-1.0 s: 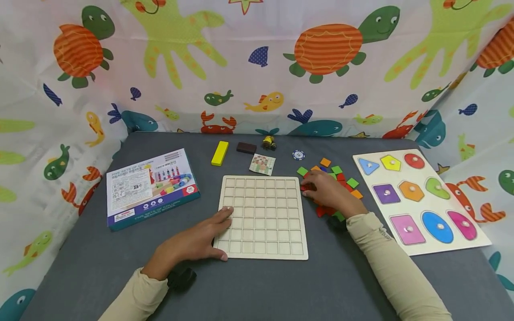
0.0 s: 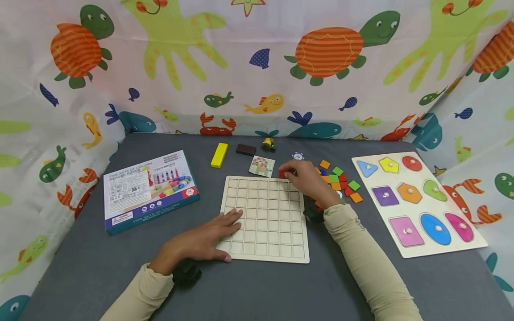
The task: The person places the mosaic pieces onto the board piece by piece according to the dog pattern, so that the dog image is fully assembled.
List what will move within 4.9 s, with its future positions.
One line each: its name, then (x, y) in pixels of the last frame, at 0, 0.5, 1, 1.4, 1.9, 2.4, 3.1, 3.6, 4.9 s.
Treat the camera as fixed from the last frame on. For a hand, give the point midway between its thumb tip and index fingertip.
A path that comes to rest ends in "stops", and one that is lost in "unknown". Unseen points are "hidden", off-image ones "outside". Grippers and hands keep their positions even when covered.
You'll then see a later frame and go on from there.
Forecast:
red quarter-circle tile: (283, 174) (246, 179) (241, 185) stops
orange square tile: (316, 172) (316, 172) (316, 172) (316, 172) (316, 172) (315, 171) (302, 169) (259, 178) (254, 184)
right hand: (284, 172) (248, 175) (242, 182) (244, 185) (267, 168) (312, 168) (301, 167) (261, 174) (306, 170)

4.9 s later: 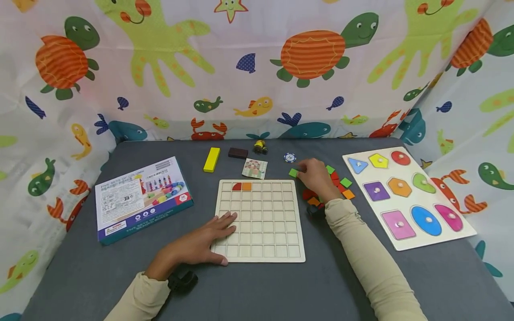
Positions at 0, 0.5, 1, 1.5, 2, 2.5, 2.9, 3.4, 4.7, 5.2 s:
red quarter-circle tile: hidden (302, 176) (268, 180) (255, 186) stops
red quarter-circle tile: (307, 195) (307, 195) (307, 195) (307, 195) (307, 195) (307, 195) (305, 196) (301, 192) (227, 192) (226, 196)
right hand: (298, 170) (300, 173) (269, 176) (254, 183) (270, 173) (298, 175) (306, 196) (302, 192) (228, 190) (228, 193)

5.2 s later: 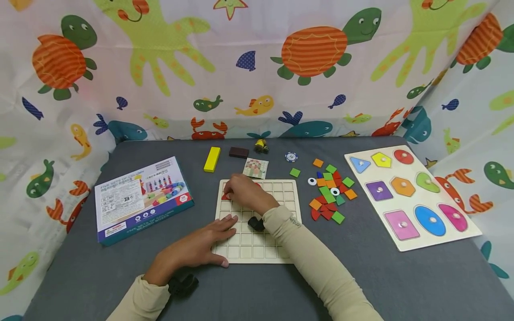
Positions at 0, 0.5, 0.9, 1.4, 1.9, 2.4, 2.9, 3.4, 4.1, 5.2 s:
round white eye tile: (312, 182) (312, 182) (312, 182) (312, 182) (298, 179) (270, 181) (248, 191) (237, 195) stops
right hand: (228, 193) (259, 177) (297, 170) (309, 180) (299, 176) (271, 179) (249, 186) (237, 191) (248, 187) (323, 205)

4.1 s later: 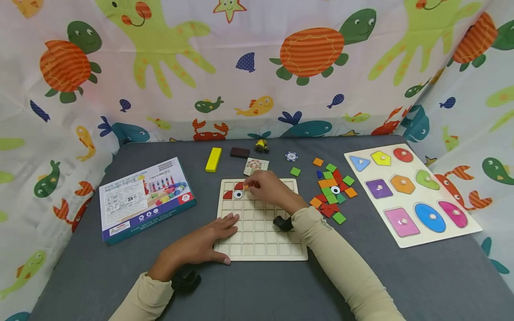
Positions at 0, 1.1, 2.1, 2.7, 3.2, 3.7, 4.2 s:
red triangle tile: hidden (323, 207) (312, 204) (256, 190) (246, 195) stops
right hand: (249, 186) (323, 204) (309, 199) (258, 191) (248, 194) (253, 193) (297, 187)

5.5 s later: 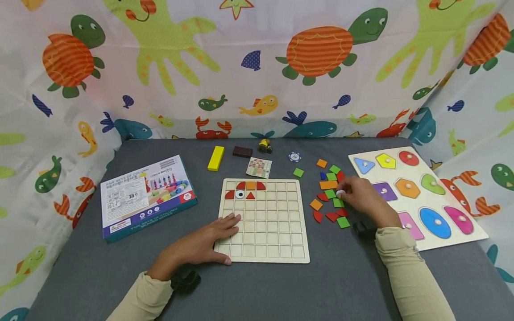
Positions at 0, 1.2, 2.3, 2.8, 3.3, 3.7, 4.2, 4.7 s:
round white eye tile: (341, 193) (269, 191) (262, 195) stops
green square tile: (298, 172) (298, 172) (298, 172) (298, 172) (298, 172) (305, 173) (261, 192) (232, 203)
right hand: (338, 192) (270, 188) (279, 182) (307, 190) (301, 170) (305, 171) (264, 187) (233, 198)

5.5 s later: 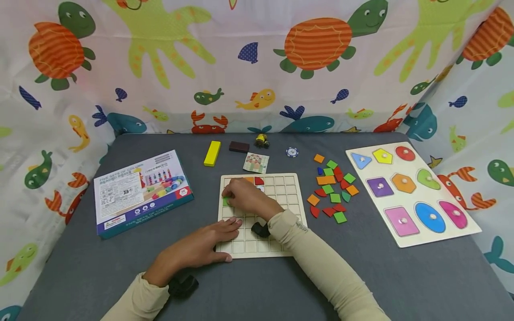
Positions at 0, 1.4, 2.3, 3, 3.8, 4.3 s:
red quarter-circle tile: (321, 193) (317, 192) (244, 201) (226, 211) stops
right hand: (228, 197) (313, 190) (245, 198) (229, 208) (271, 198) (317, 209)

